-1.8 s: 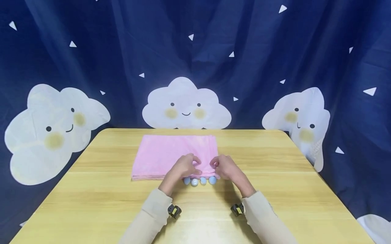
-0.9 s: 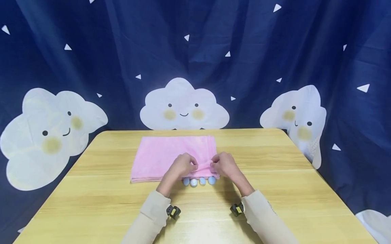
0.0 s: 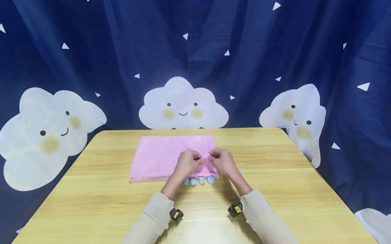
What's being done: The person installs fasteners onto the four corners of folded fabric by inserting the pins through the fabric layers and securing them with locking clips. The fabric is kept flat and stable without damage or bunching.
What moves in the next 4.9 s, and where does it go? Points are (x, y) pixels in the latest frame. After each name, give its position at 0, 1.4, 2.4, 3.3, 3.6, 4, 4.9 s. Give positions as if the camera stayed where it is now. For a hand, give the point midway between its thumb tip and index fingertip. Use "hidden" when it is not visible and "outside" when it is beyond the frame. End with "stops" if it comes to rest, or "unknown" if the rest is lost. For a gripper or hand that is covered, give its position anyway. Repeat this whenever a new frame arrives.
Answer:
small blue-headed fastener pin: hidden (233, 166) hidden (208, 162) stops
right hand: (207, 157) (235, 159) (234, 164) (206, 162) stops

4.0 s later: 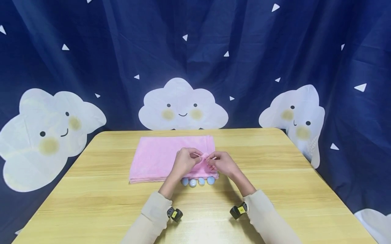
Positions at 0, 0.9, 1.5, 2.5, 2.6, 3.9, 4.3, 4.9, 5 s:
round light blue locking clip: (211, 180) (211, 180) (211, 180) (211, 180) (211, 180) (213, 182) (208, 170) (202, 152) (201, 152)
left hand: (201, 158) (202, 161) (203, 161) (203, 161) (203, 159) (213, 186) (210, 172) (202, 152) (202, 151)

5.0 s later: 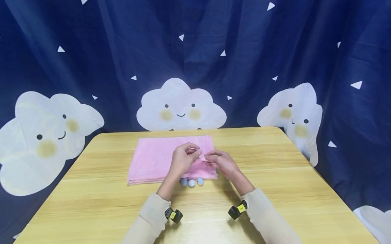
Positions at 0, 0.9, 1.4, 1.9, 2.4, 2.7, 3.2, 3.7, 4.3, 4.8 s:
round light blue locking clip: (199, 152) (201, 150) (203, 152) (204, 154) (204, 156) (204, 157) (205, 157) (204, 156) (201, 154) (188, 145)
left hand: (200, 151) (200, 150) (201, 152) (202, 154) (202, 156) (202, 157) (202, 159) (201, 163) (197, 159) (186, 149)

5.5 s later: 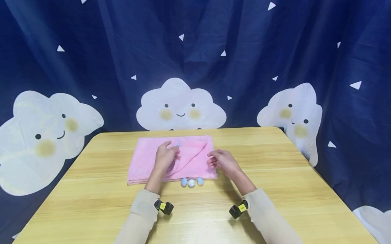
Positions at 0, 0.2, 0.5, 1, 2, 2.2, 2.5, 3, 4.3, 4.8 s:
left hand: (173, 144) (174, 142) (187, 152) (191, 159) (202, 175) (202, 174) (202, 173) (198, 162) (199, 158) (197, 157)
right hand: (208, 156) (207, 156) (207, 156) (207, 156) (207, 157) (206, 157) (207, 157) (205, 163) (217, 151) (234, 162)

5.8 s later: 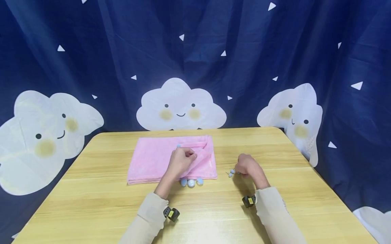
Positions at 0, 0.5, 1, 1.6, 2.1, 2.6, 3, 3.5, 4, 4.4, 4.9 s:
small blue-headed fastener pin: (228, 169) (219, 166) (210, 163) (208, 163) stops
left hand: (195, 156) (197, 156) (199, 157) (200, 159) stops
right hand: (240, 170) (223, 159) (209, 162) (207, 163) (206, 163) (205, 159) stops

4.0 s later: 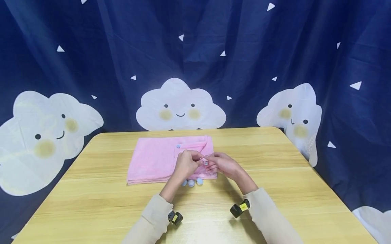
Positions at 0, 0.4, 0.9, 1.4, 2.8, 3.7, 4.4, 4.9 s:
left hand: (202, 162) (202, 161) (202, 160) (202, 161) (202, 161) (201, 160) (201, 185) (197, 183)

